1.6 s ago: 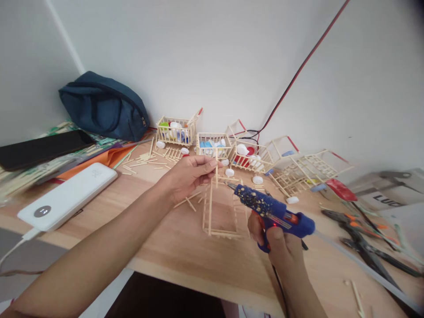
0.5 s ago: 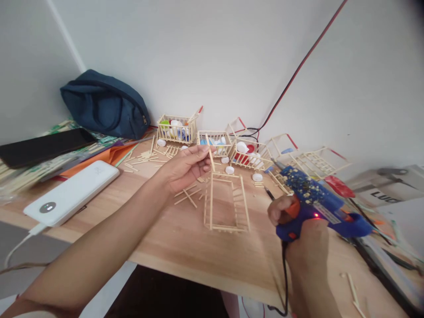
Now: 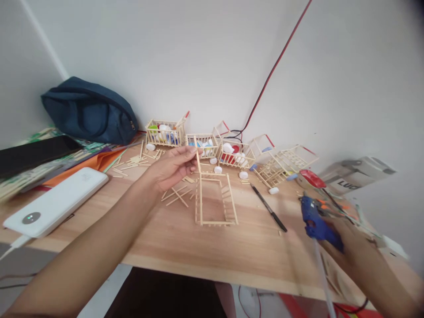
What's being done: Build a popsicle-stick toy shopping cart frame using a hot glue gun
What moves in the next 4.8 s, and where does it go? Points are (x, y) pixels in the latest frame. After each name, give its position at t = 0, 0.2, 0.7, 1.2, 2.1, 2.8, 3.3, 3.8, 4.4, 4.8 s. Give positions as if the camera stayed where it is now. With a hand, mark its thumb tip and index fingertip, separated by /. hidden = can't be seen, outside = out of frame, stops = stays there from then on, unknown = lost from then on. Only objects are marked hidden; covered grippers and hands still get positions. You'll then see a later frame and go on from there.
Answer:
blue hot glue gun: (315, 223) (313, 224) (307, 227) (310, 229) (306, 227) (299, 217) (289, 203) (247, 195) stops
short wooden stick: (198, 160) (200, 160) (203, 162) (208, 161) (209, 160) (205, 163) (208, 165) (207, 166) stops
left hand: (201, 151)/(200, 154) (205, 155)/(204, 158) (208, 157)/(207, 162) (212, 156)/(209, 162) (215, 158)/(210, 161) (212, 157)/(211, 163) (214, 162)/(213, 167) (212, 164)/(212, 169) stops

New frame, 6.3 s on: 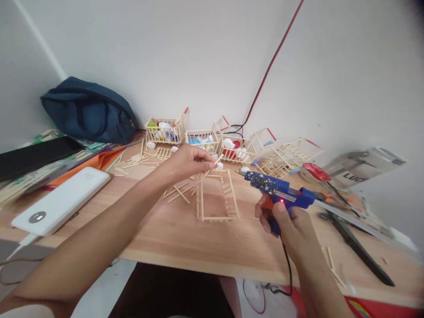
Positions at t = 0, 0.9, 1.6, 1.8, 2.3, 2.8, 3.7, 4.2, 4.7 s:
blue hot glue gun: (280, 193) (265, 189) (271, 191) (269, 191) (268, 192) (266, 191) (254, 192) (246, 196) (261, 189)
short wooden stick: (211, 167) (222, 172) (225, 173) (225, 172) (224, 172) (223, 173) (208, 172) (208, 172) (213, 170)
left hand: (217, 166)/(217, 168) (220, 175)/(221, 180) (221, 171)/(220, 178) (219, 171)/(218, 178) (220, 172)/(218, 178) (221, 172)/(218, 179) (198, 173)/(200, 173) (198, 172)/(199, 173) (203, 167)/(205, 167)
right hand: (273, 201)/(258, 211) (257, 200)/(252, 212) (264, 198)/(257, 210) (262, 199)/(255, 211) (260, 198)/(254, 211) (259, 198)/(253, 211) (242, 199)/(240, 201) (233, 202)/(236, 195) (242, 196)/(242, 197)

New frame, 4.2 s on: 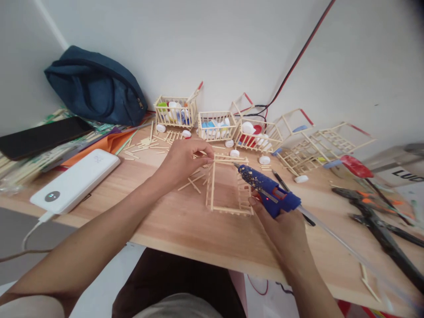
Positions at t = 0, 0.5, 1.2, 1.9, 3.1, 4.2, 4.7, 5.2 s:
blue hot glue gun: (268, 190) (288, 184) (274, 185) stops
short wooden stick: (223, 160) (230, 158) (230, 158) (231, 157) (229, 158) (232, 158) hidden hidden
left hand: (211, 159)/(213, 160) (218, 154)/(221, 154) (241, 161)/(239, 168) (219, 145)/(223, 147) (213, 155)/(215, 160) (225, 144)/(227, 145) (243, 162)/(237, 169) (246, 165)/(238, 169)
right hand: (251, 196)/(253, 187) (263, 190)/(261, 191) (248, 191)/(248, 185) (247, 191)/(247, 185) (248, 191)/(247, 185) stops

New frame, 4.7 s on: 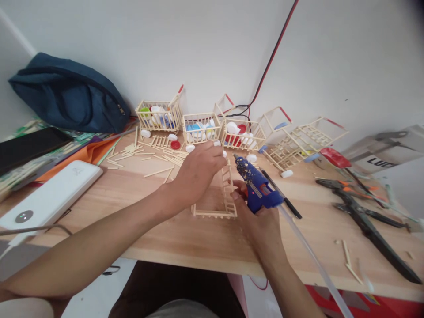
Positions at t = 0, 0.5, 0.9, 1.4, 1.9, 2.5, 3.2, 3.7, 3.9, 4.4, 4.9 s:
blue hot glue gun: (257, 185) (257, 184) (257, 185) (258, 185) (258, 185) (260, 184) (272, 177) stops
left hand: (227, 164)/(223, 171) (229, 167)/(224, 171) (226, 169)/(220, 174) (221, 159)/(226, 161) (210, 159)/(210, 166) (220, 166)/(216, 171) (218, 165)/(215, 172) (216, 165)/(215, 169) (215, 165)/(214, 170) (211, 163)/(214, 168) (209, 163)/(213, 169)
right hand: (236, 190)/(235, 183) (236, 190)/(235, 183) (235, 190)/(235, 183) (236, 191)/(235, 184) (235, 191)/(234, 184) (240, 190)/(238, 183) (267, 177)/(258, 200) (267, 177)/(262, 200) (266, 179)/(265, 203) (265, 177)/(266, 204) (266, 180)/(269, 207)

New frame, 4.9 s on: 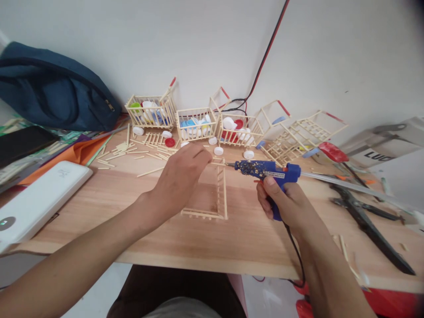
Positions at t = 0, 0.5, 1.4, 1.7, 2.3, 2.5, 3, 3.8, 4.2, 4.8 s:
blue hot glue gun: (270, 174) (271, 175) (286, 179) (287, 188) (276, 197) (277, 190) (286, 191) (275, 202) (271, 205) (271, 210)
short wooden stick: hidden hidden hidden hidden hidden hidden (144, 156) (194, 188) (194, 193) (191, 199)
left hand: (204, 161)/(208, 167) (205, 161)/(209, 167) (199, 149)/(212, 152) (171, 147)/(183, 148) (146, 175)/(156, 174) (147, 174)/(157, 173) (145, 161)/(151, 158) (207, 184)/(208, 184) (209, 187)/(213, 189) (206, 192)/(211, 194)
right hand: (263, 178)/(267, 205) (263, 178)/(270, 206) (279, 182)/(270, 201) (275, 192)/(265, 206) (255, 198)/(246, 193) (260, 193)/(253, 196) (281, 199)/(261, 201) (268, 212)/(253, 226) (260, 216)/(249, 238) (258, 221)/(249, 238)

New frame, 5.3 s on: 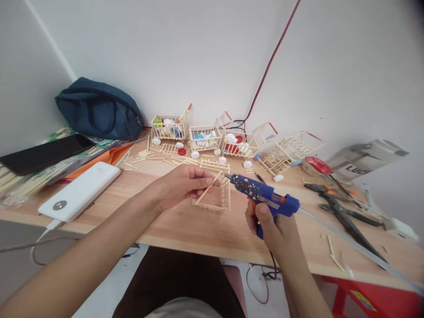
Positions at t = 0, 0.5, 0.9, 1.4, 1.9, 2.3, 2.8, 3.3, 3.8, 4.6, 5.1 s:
blue hot glue gun: (265, 196) (265, 195) (264, 196) (265, 198) (266, 198) (268, 199) (266, 198) (275, 207) (258, 209) stops
short wooden stick: (208, 188) (208, 188) (208, 188) (209, 188) (212, 189) (214, 189) (211, 188) (209, 172) stops
left hand: (221, 182)/(220, 188) (220, 183)/(218, 188) (220, 182)/(218, 187) (220, 183)/(219, 189) (225, 184)/(220, 191) (224, 183)/(223, 187) (225, 183)/(223, 186) (216, 168)/(215, 170) (219, 164)/(217, 169) (214, 163)/(215, 167) (215, 164)/(215, 168)
right hand: (256, 201)/(252, 221) (255, 200)/(254, 224) (254, 202)/(254, 225) (256, 203)/(256, 229) (259, 202)/(258, 223) (262, 203)/(260, 223) (261, 202)/(259, 223) (267, 217)/(262, 242) (248, 218)/(250, 242) (246, 217)/(249, 241) (244, 217)/(249, 242)

